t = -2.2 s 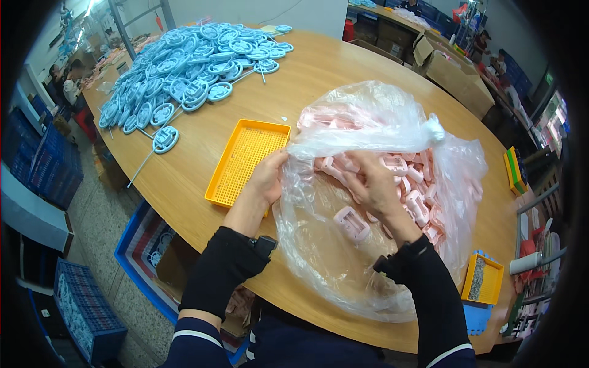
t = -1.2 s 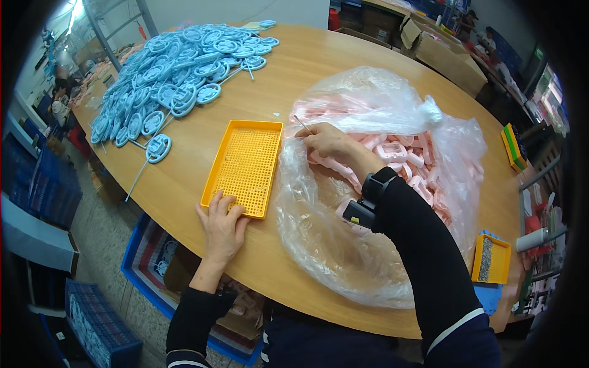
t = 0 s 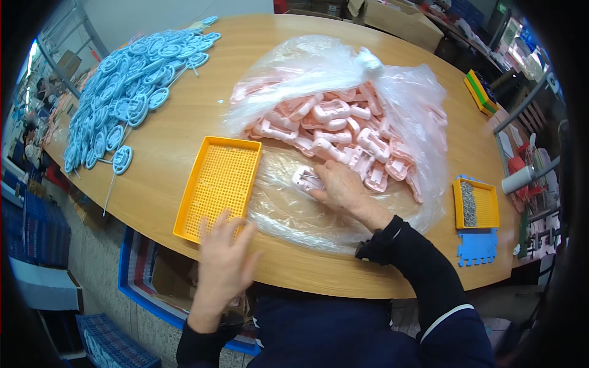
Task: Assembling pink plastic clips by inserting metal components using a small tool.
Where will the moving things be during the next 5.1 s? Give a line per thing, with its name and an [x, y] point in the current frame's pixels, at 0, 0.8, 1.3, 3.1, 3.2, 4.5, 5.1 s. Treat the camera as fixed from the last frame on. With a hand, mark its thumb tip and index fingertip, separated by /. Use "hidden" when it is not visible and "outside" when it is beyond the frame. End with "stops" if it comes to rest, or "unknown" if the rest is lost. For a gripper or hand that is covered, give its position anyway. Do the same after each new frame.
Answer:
pink plastic shell: hidden [356, 198] [351, 225] [356, 233] [356, 232] [367, 214] [362, 214]
thin metal tool: [311, 177] [362, 187] [377, 209] [384, 216] [383, 216] [395, 199] [391, 199]
left hand: [257, 253]/[252, 223] [317, 243]/[319, 220] [341, 221]/[338, 210] [342, 223]/[341, 216] [342, 222]/[341, 215] [355, 202]/[358, 200] [348, 204]/[352, 198]
right hand: [313, 189]/[321, 173] [361, 211]/[363, 182] [367, 233]/[355, 224] [366, 236]/[360, 231] [365, 236]/[360, 230] [375, 217]/[368, 211] [370, 218]/[364, 209]

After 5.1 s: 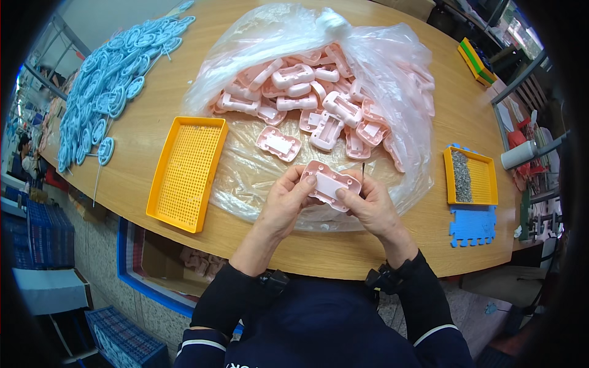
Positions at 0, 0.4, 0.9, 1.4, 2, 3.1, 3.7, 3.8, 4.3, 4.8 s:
pink plastic shell: [329, 186] [329, 175] [308, 188] [312, 192] [299, 187] [305, 191] [312, 194] [311, 193] [304, 192] [303, 191]
thin metal tool: [364, 169] [348, 177] [328, 187] [327, 189] [335, 185] [326, 184] [329, 185] [330, 185] [332, 186] [325, 189]
left hand: [312, 175]/[319, 169] [303, 172]/[313, 165] [292, 175]/[313, 171] [305, 186]/[315, 173] [288, 179]/[302, 172] [290, 180]/[311, 177] [302, 188]/[316, 178] [302, 186]/[314, 176] [292, 182]/[308, 176] [314, 194]/[315, 184]
right hand: [338, 191]/[334, 181] [332, 196]/[338, 171] [337, 199]/[332, 179] [336, 198]/[330, 173] [345, 193]/[333, 172] [342, 187]/[325, 170] [330, 193]/[320, 169] [330, 194]/[320, 170] [342, 193]/[325, 181] [336, 193]/[320, 187]

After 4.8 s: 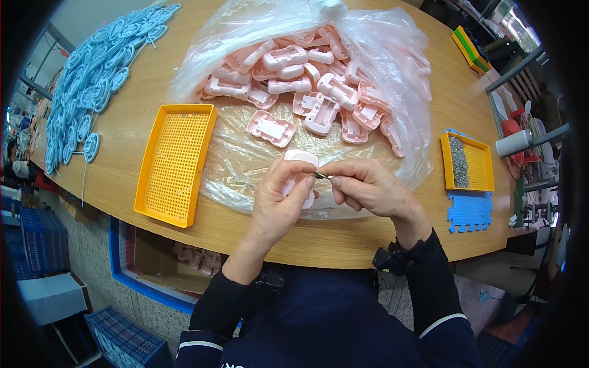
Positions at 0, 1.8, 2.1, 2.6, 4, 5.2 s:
pink plastic shell: [300, 178] [311, 188] [306, 187] [308, 189] [301, 187] [308, 189]
thin metal tool: [323, 176] [316, 168] [315, 191] [337, 157] [328, 170] [329, 166]
left hand: [311, 181]/[313, 171] [304, 183]/[304, 154] [300, 184]/[297, 155] [303, 188]/[301, 155] [294, 183]/[308, 173] [305, 189]/[312, 174]
right hand: [335, 179]/[318, 173] [329, 177]/[327, 169] [328, 191]/[319, 170] [330, 174]/[327, 168] [340, 179]/[329, 160] [323, 179]/[319, 161]

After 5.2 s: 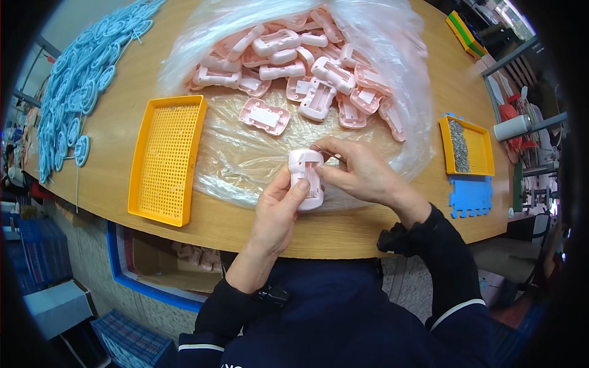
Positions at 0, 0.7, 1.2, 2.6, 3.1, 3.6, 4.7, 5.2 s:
pink plastic shell: [306, 178] [307, 183] [269, 173] [298, 167] [298, 161] [291, 178] [298, 189] [294, 190]
thin metal tool: [327, 153] [325, 151] [336, 154] hidden hidden hidden [299, 168] [294, 171]
left hand: [304, 178]/[309, 162] [306, 188]/[313, 171] [261, 170]/[274, 156] [305, 166]/[310, 160] [308, 178]/[304, 174] [277, 176]/[268, 147] [290, 188]/[288, 158] [284, 189]/[286, 159]
right hand: [322, 167]/[316, 148] [320, 174]/[320, 157] [343, 166]/[343, 159] [310, 170]/[300, 161] [315, 171]/[310, 167] [312, 160]/[312, 157] [306, 174]/[309, 166] [305, 175]/[303, 167]

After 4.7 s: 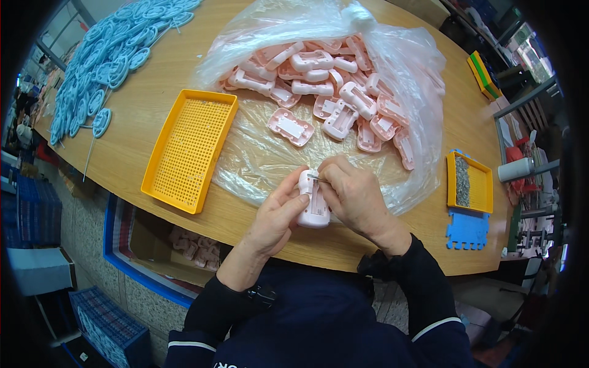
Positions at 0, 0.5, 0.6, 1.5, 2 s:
right hand: [323, 185]/[327, 178] [322, 186]/[322, 178] [321, 186]/[320, 178] [320, 187]/[321, 179] [316, 177]/[317, 169]

